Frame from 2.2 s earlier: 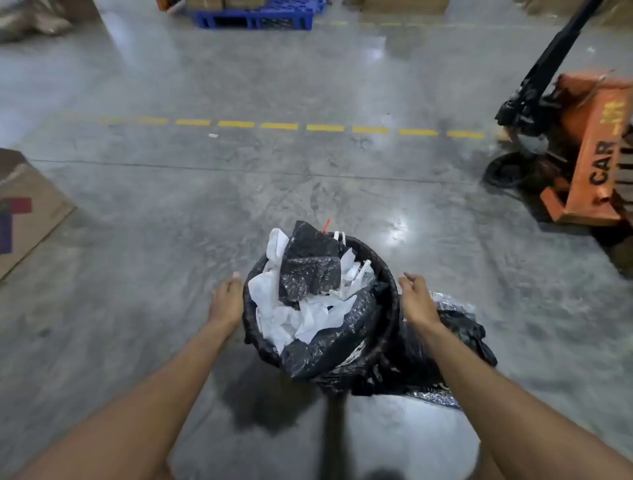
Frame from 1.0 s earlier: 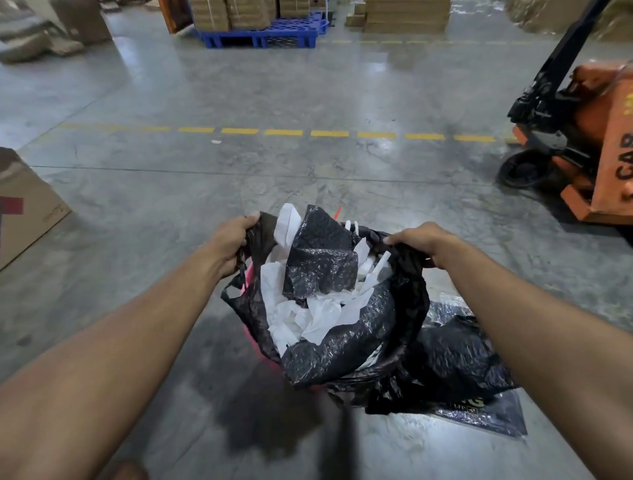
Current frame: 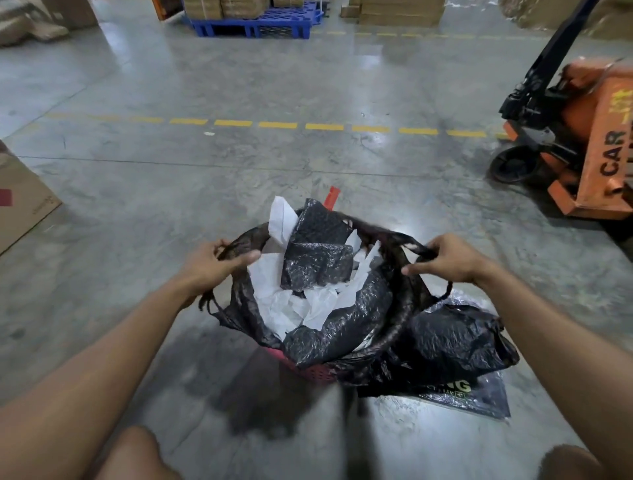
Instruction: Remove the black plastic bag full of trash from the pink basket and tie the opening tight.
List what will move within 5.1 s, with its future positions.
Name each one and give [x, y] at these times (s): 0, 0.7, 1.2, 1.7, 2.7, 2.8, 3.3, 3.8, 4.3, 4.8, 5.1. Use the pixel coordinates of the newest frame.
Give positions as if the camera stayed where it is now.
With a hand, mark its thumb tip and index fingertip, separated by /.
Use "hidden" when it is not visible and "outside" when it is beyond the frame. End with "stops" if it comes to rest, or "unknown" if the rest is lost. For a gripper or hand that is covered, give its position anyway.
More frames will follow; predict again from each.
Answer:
black plastic bag full of trash: [321, 287] [319, 282] [307, 289] [319, 283] [329, 319] [329, 313] [321, 301] [314, 302] [327, 306] [329, 302] [326, 295]
left hand: [258, 251]/[244, 257] [203, 261]/[214, 263] [241, 231]/[253, 233] [262, 245]/[259, 246] [334, 274]/[336, 281] [333, 245]/[333, 273] [317, 214]/[337, 249] [312, 213]/[330, 244] [321, 274]/[310, 269] [298, 266]/[286, 263] [272, 296]/[267, 286]
right hand: [401, 270]/[420, 270] [438, 280]/[431, 265] [344, 276]/[337, 226] [310, 321]/[287, 273] [322, 249]/[314, 247] [327, 226]/[322, 225] [344, 237]/[339, 232] [333, 294]/[330, 291] [333, 239]/[292, 226] [331, 263]/[334, 258] [371, 277]/[371, 274]

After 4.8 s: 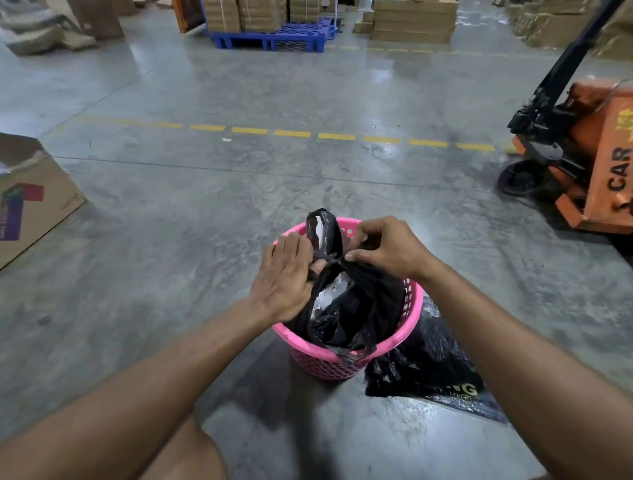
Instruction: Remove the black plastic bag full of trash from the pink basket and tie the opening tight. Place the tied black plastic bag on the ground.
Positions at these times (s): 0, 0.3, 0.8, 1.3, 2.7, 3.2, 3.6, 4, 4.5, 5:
black plastic bag full of trash: [346, 295] [341, 291] [340, 295] [346, 301] [334, 305] [337, 295] [353, 298] [351, 296] [332, 224] [183, 182]
left hand: [318, 261]/[307, 258] [291, 289]/[286, 281] [322, 254]/[329, 282] [351, 263]/[351, 278] [334, 273]/[342, 260] [311, 282]/[318, 252] [347, 291]/[340, 270] [347, 273]/[341, 267] [306, 152]/[300, 145] outside
right hand: [349, 259]/[352, 255] [384, 276]/[385, 273] [388, 272]/[384, 270] [385, 254]/[364, 230] [340, 276]/[344, 259] [378, 292]/[382, 287] [413, 271]/[427, 262] [414, 266]/[415, 266] [425, 189]/[406, 181] [197, 232]/[220, 92]

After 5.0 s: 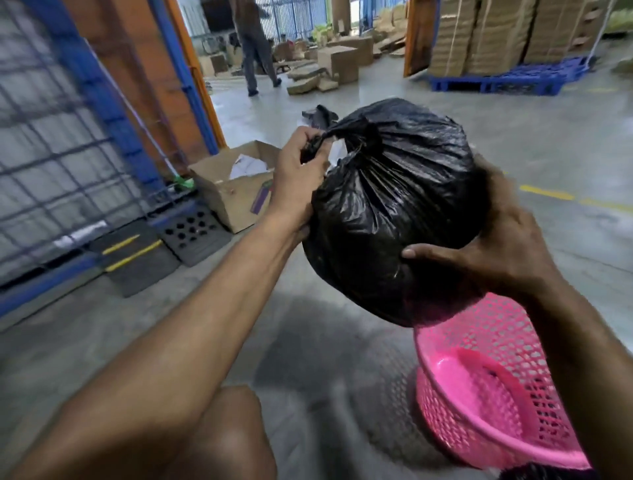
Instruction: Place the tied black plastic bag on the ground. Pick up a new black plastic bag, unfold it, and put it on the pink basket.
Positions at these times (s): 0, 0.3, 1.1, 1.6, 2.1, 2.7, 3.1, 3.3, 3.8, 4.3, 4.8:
black plastic bag full of trash: [394, 210] [324, 192] [240, 270] [218, 265] [213, 252] [218, 250] stops
pink plastic basket: [494, 381] [494, 381] [494, 381] [494, 381] [494, 381] [494, 381] [494, 381] [494, 381] [491, 368] [492, 363] [503, 365]
left hand: [333, 143]/[331, 149] [191, 139]/[192, 145] [178, 208]/[177, 212] [178, 212]/[172, 210] [200, 245]/[197, 239] [217, 238]/[221, 233] [294, 264]/[302, 262] [348, 282]/[356, 281] [472, 433]/[448, 398] [465, 424]/[459, 412] [473, 428]/[466, 417]
right hand: [410, 254]/[464, 152] [259, 221]/[291, 154] [214, 245]/[226, 222] [201, 238]/[217, 216] [214, 244]/[218, 235] [247, 223]/[251, 224] [340, 254]/[343, 254] [444, 287]/[447, 284] [587, 431]/[606, 413] outside outside

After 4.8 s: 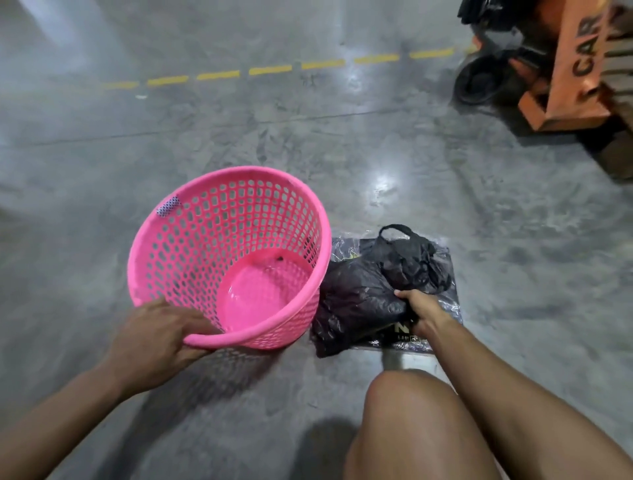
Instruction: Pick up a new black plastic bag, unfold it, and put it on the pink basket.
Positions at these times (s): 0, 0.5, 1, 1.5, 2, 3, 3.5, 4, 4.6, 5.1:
pink plastic basket: [237, 259] [226, 263] [159, 292] stops
empty black plastic bag: [378, 290] [470, 222] [395, 38] [245, 212] [252, 212] [189, 224] [176, 262] [206, 244] [211, 264] [204, 253]
left hand: [220, 343]/[224, 333] [235, 339]/[223, 328] [139, 128]/[190, 145] [114, 169]/[115, 175] [112, 173]/[101, 186] outside [61, 214]/[60, 201] [54, 210]/[69, 181] [51, 280]/[56, 268] [71, 314]/[67, 251]
right hand: [389, 298]/[392, 299] [483, 219]/[487, 206] [419, 105]/[392, 75] [261, 238]/[258, 214] [285, 230]/[255, 197] [197, 208]/[214, 163] [208, 233]/[206, 244] [372, 178]/[341, 163] [343, 233]/[364, 186] [308, 289]/[334, 193]

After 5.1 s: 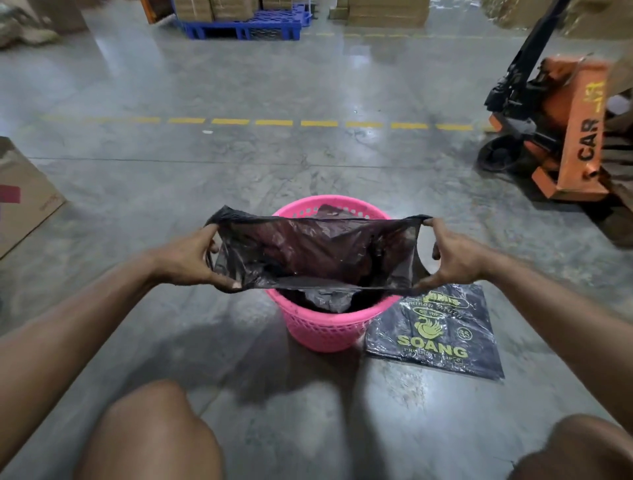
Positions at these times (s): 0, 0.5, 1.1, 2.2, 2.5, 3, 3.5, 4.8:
pink plastic basket: [330, 277] [330, 277] [330, 277] [330, 277] [330, 277] [330, 277] [330, 277] [337, 265]
empty black plastic bag: [324, 257] [331, 277] [326, 274] [327, 264] [327, 270] [339, 275] [335, 281] [336, 261]
left hand: [239, 289]/[233, 243] [264, 312]/[241, 259] [221, 232]/[217, 243] [285, 202]/[276, 208] [282, 204]/[280, 215] [289, 212]/[293, 222] [269, 232]/[279, 247] [274, 270]/[258, 241]
right hand: [412, 291]/[425, 224] [414, 303]/[427, 242] [408, 226]/[419, 233] [364, 199]/[369, 205] [356, 199]/[367, 205] [372, 216]/[373, 225] [369, 209]/[372, 230] [403, 241]/[405, 224]

